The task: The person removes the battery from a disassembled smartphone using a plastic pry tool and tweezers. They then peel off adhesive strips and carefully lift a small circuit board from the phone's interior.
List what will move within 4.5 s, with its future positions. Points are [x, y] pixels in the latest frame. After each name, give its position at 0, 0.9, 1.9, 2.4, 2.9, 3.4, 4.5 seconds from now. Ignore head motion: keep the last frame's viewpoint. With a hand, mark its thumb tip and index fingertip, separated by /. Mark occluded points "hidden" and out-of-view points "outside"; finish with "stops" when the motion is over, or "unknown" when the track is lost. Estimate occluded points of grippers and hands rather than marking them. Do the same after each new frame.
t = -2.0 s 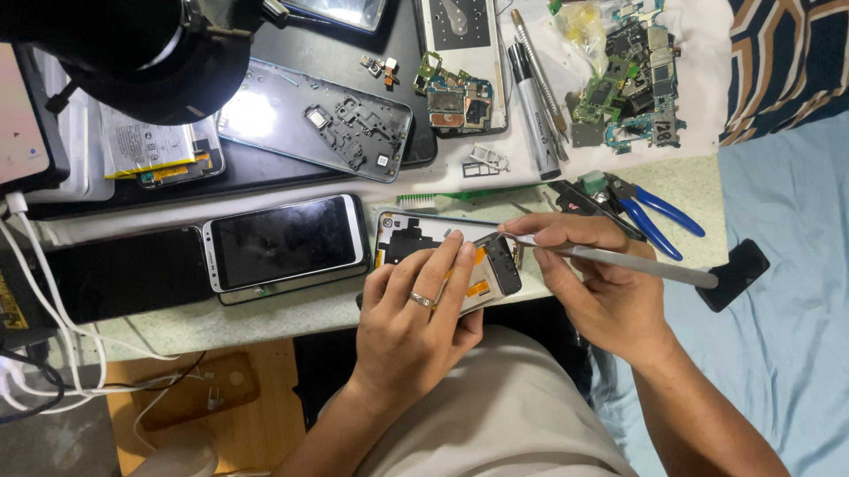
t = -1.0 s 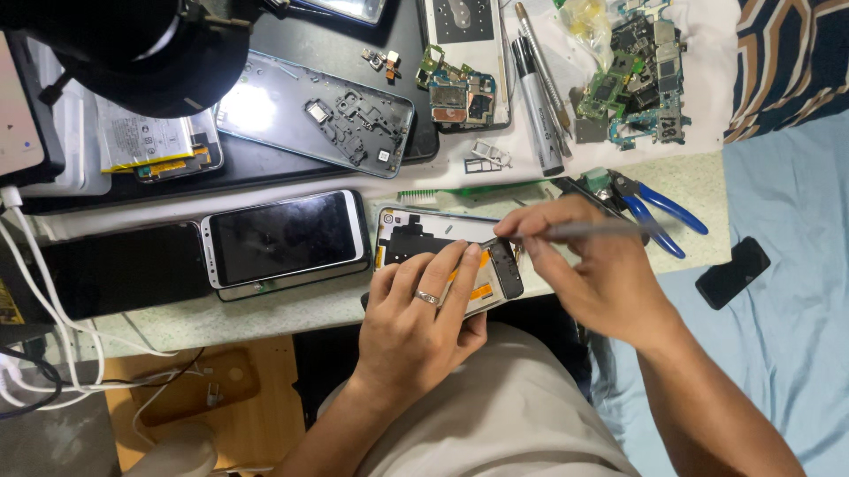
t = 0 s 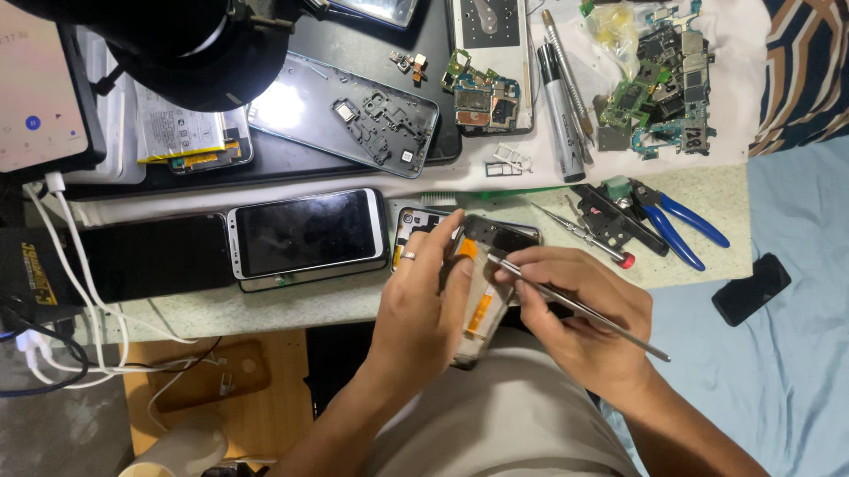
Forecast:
opened smartphone chassis with orange flex cables: [475, 294] [493, 306] [484, 313] [482, 311] [485, 306] [483, 303] [486, 298]
long flat metal pry tool: [577, 307] [565, 313] [540, 340] [529, 340] [535, 335] [673, 284] [608, 333]
small black plastic speaker cover: [499, 236] [492, 238] [490, 246] [489, 243] [492, 241] [490, 240] [546, 275]
left hand: [471, 268]/[457, 214] [471, 264]/[465, 222] [469, 263]/[475, 227] [465, 259]/[472, 224] [468, 257]/[472, 224] [462, 255]/[468, 224] [464, 255]/[478, 242]
right hand: [523, 287]/[530, 269] [516, 290]/[526, 273] [503, 306]/[511, 290] [498, 306]/[507, 296] [498, 306]/[506, 294] [610, 262]/[622, 254] [560, 300]/[559, 289]

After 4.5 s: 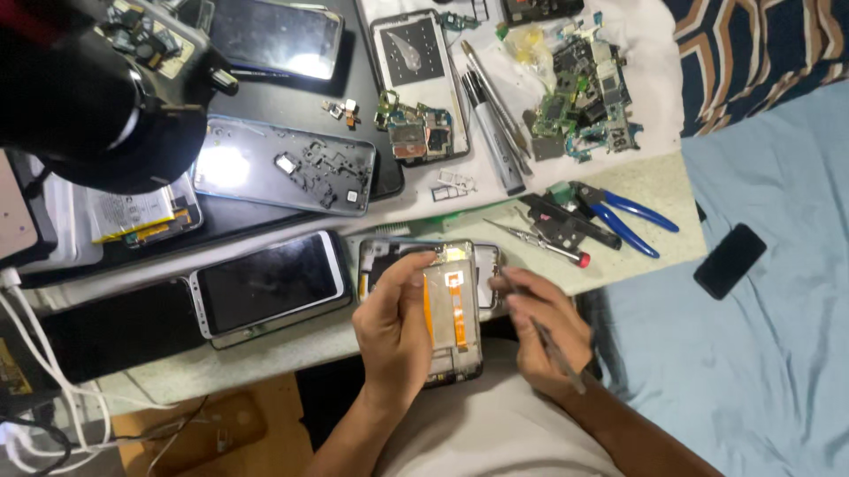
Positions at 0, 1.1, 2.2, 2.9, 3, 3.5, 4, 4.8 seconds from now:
opened smartphone chassis with orange flex cables: [444, 314] [426, 315] [429, 311] [428, 326] [426, 326] [428, 323] stops
long flat metal pry tool: [544, 338] [471, 230] [389, 241] stops
left hand: [417, 276]/[429, 260] [405, 287]/[391, 240] [416, 290]/[404, 236] stops
right hand: [518, 304]/[514, 294] [522, 244]/[516, 224] [469, 271]/[468, 253] [419, 274]/[413, 257] [417, 276]/[411, 258] [415, 274]/[418, 261] [413, 277]/[406, 257] [413, 281]/[408, 267]

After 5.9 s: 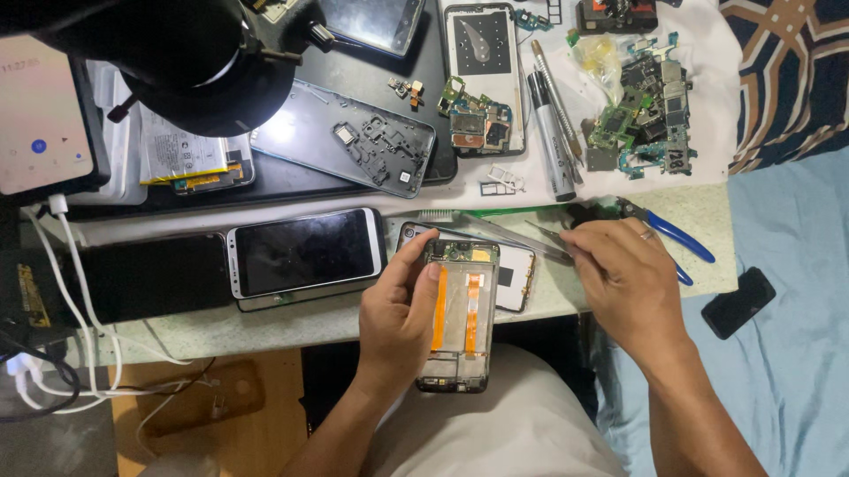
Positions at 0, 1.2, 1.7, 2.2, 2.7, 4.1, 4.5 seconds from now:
long flat metal pry tool: [515, 236] [566, 233] [615, 254] [580, 311] [547, 321] [603, 234] [604, 231]
right hand: [568, 250]/[567, 234] [576, 264]/[586, 239] [554, 255]/[567, 242] [519, 273]/[535, 273] [500, 284]/[517, 281] [539, 252]/[567, 231] [532, 254]/[564, 227]

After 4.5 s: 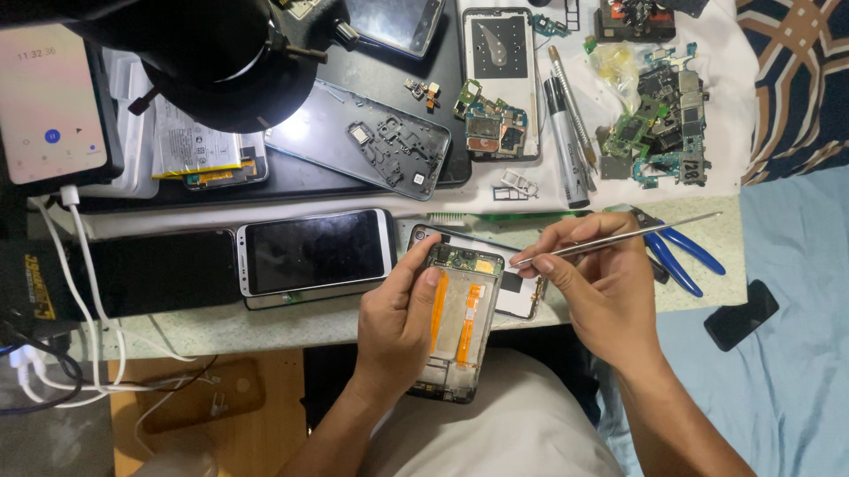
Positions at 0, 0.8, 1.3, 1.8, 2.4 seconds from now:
long flat metal pry tool: [617, 238] [613, 245] [617, 265] [573, 334] [583, 294]
right hand: [543, 259]/[576, 232] [541, 261]/[568, 237] [542, 266]/[567, 244] [517, 277]/[532, 277] [519, 272]/[530, 262]

